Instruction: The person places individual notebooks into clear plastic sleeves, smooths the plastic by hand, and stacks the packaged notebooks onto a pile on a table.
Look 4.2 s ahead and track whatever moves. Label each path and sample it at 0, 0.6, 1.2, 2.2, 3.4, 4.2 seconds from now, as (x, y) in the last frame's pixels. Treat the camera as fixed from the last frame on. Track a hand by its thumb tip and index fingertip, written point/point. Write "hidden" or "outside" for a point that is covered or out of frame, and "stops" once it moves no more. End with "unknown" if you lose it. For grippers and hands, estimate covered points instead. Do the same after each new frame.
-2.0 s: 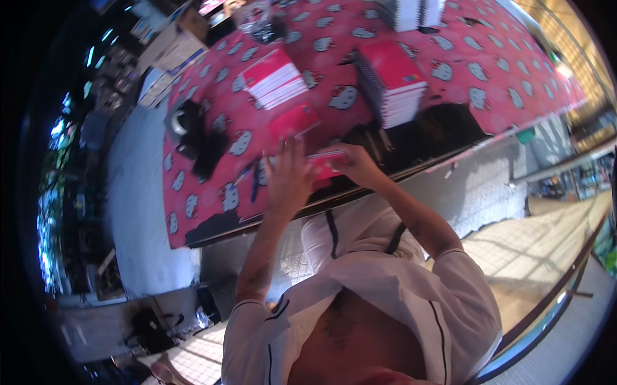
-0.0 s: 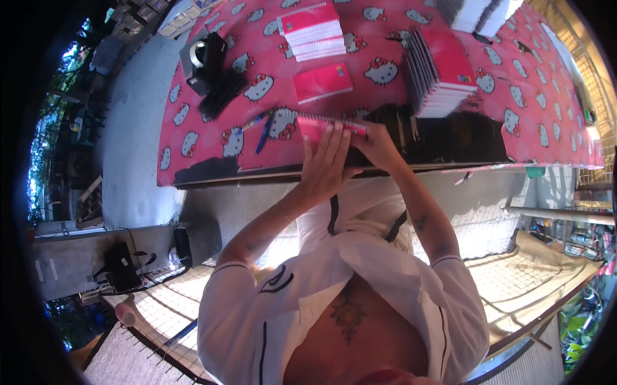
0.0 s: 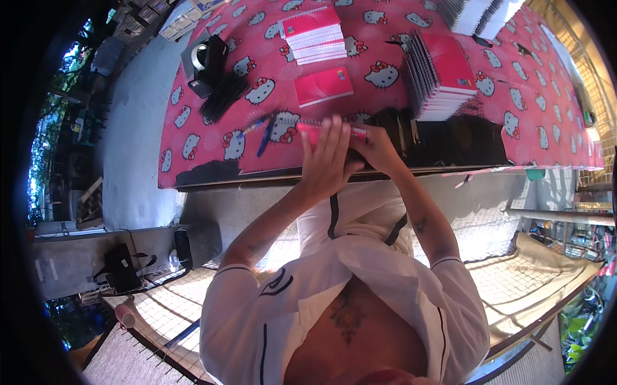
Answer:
pink spiral notebook: (330, 135) (338, 136) (341, 138) (343, 142) (447, 63) (454, 62)
left hand: (362, 158)/(344, 118) (353, 146)/(348, 120) (354, 134)/(348, 129) (350, 140)/(345, 129) (445, 40)/(442, 35) (333, 105)/(339, 88)
right hand: (349, 139)/(343, 123) (346, 140)/(343, 127) (347, 143)/(345, 133) (366, 135)/(364, 130) (455, 77)/(461, 64) (355, 109)/(359, 80)

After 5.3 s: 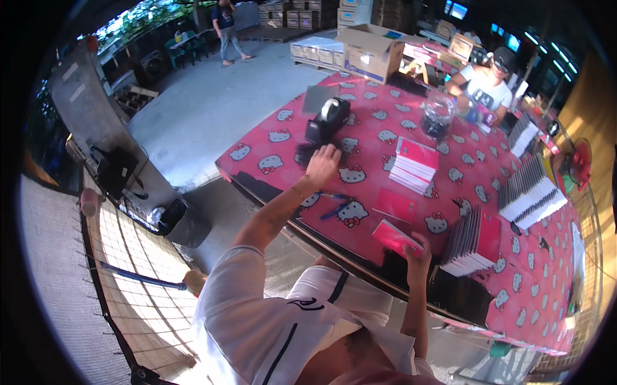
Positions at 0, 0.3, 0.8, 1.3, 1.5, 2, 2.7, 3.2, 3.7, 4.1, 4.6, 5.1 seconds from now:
pink spiral notebook: (397, 240) (399, 240) (399, 239) (396, 241) (397, 245) (397, 248) (396, 254) (403, 254) (402, 250) stops
left hand: (343, 159)/(342, 150) (372, 218)/(374, 209) (373, 223)/(373, 217) (380, 229)/(384, 220) (383, 233)/(388, 224) (388, 237)/(396, 222) (390, 242)/(391, 237) (391, 257)/(401, 225) (388, 244)/(394, 227) (385, 241)/(393, 221) (389, 261)/(394, 225) (390, 266)/(397, 231)
right hand: (407, 245)/(412, 236) (402, 248)/(404, 238) (402, 248)/(403, 240) (402, 248)/(403, 241) (403, 252)/(405, 244) (405, 251)/(407, 243) (402, 256)/(405, 247) (407, 253)/(410, 243) (400, 254)/(401, 243) (396, 252)/(398, 241) (393, 254)/(395, 242) (390, 253)/(394, 241)

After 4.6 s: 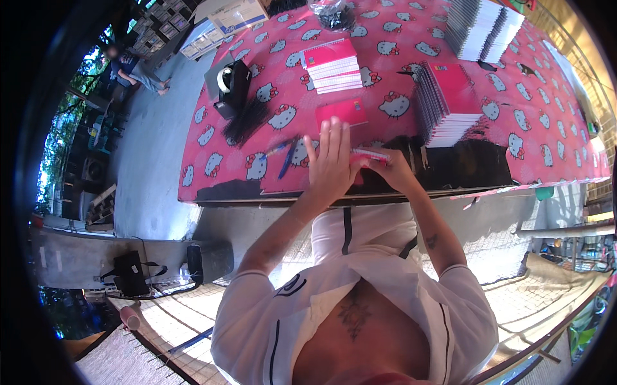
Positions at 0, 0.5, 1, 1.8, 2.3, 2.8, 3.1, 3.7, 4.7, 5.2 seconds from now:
pink spiral notebook: (361, 159) (358, 158) (355, 157) (362, 162) (363, 163) (363, 166) (372, 168) (383, 123) (451, 87) (451, 87)
pink spiral notebook: (342, 114) (342, 114) (342, 114) (342, 114) (342, 114) (342, 114) (342, 114) (342, 114) (363, 176) (360, 150)
left hand: (368, 172)/(346, 135) (372, 176)/(353, 140) (381, 183)/(365, 143) (369, 158)/(368, 151) (373, 164)/(372, 151) (366, 164)/(368, 153) (371, 167)/(370, 155) (376, 129)/(377, 119) (363, 188)/(366, 164) (261, 124)/(257, 122)
right hand: (367, 163)/(362, 150) (363, 164)/(360, 150) (365, 163)/(361, 151) (362, 164)/(361, 157) (362, 167)/(361, 162) (372, 167)/(372, 159) (387, 164)/(385, 158) (427, 139)/(432, 122) (384, 200)/(379, 167) (371, 153)/(374, 139)

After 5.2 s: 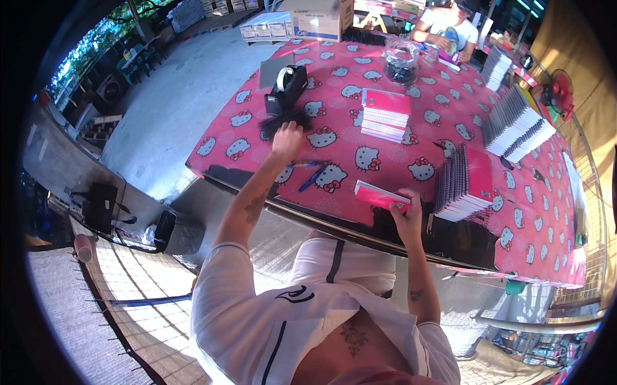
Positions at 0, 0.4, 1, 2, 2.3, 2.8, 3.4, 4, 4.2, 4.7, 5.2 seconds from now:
left hand: (302, 135)/(299, 130) (305, 134)/(300, 133) (309, 135)/(308, 129) (358, 174)/(355, 177) (366, 179)/(368, 173) (373, 202)/(376, 172) (381, 208)/(376, 170) (375, 199)/(374, 192) (376, 199)/(377, 192) (376, 206)/(377, 171) (375, 195)/(379, 185)

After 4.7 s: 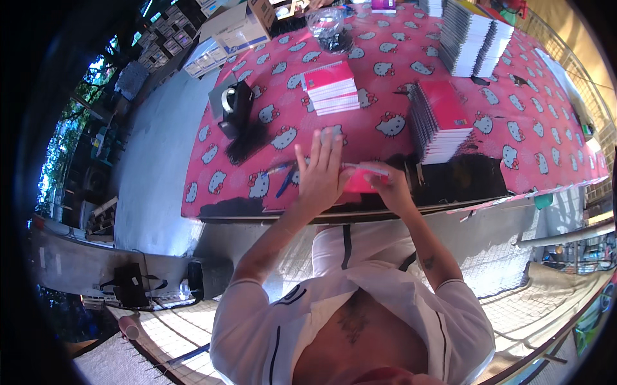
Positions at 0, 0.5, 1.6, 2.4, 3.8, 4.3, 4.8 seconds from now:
left hand: (354, 180)/(337, 147) (348, 169)/(348, 158) (347, 178)/(351, 170) (358, 192)/(350, 166) (370, 187)/(368, 177) (367, 185)/(366, 172) (353, 170)/(346, 162)
right hand: (367, 176)/(363, 164) (368, 177)/(363, 164) (365, 185)/(360, 174) (364, 183)/(358, 172) (363, 187)/(361, 178) (362, 186)/(361, 178) (371, 183)/(365, 167)

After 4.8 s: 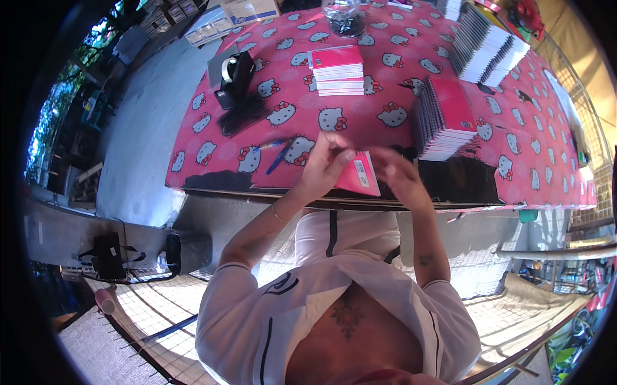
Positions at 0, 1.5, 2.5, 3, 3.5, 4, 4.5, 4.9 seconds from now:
pink spiral notebook: (356, 173) (367, 159) (454, 106) stops
bunch of unbound pink notebooks: (336, 63) (336, 63) (336, 63) (320, 65) (322, 64) (324, 63) (319, 66) (306, 67)
left hand: (355, 155)/(348, 146) (307, 152)/(306, 135) (323, 47)/(310, 47) (301, 57)/(304, 62) (305, 57)/(305, 61) (306, 57)/(308, 60) (303, 58)/(306, 62) (290, 62)/(291, 65)
right hand: (371, 171)/(366, 154) (377, 159)/(377, 147) (395, 104)/(400, 82) (336, 85)/(350, 68) (335, 87)/(350, 68) (340, 88)/(351, 73) (337, 95)/(346, 76) (337, 94)/(347, 74)

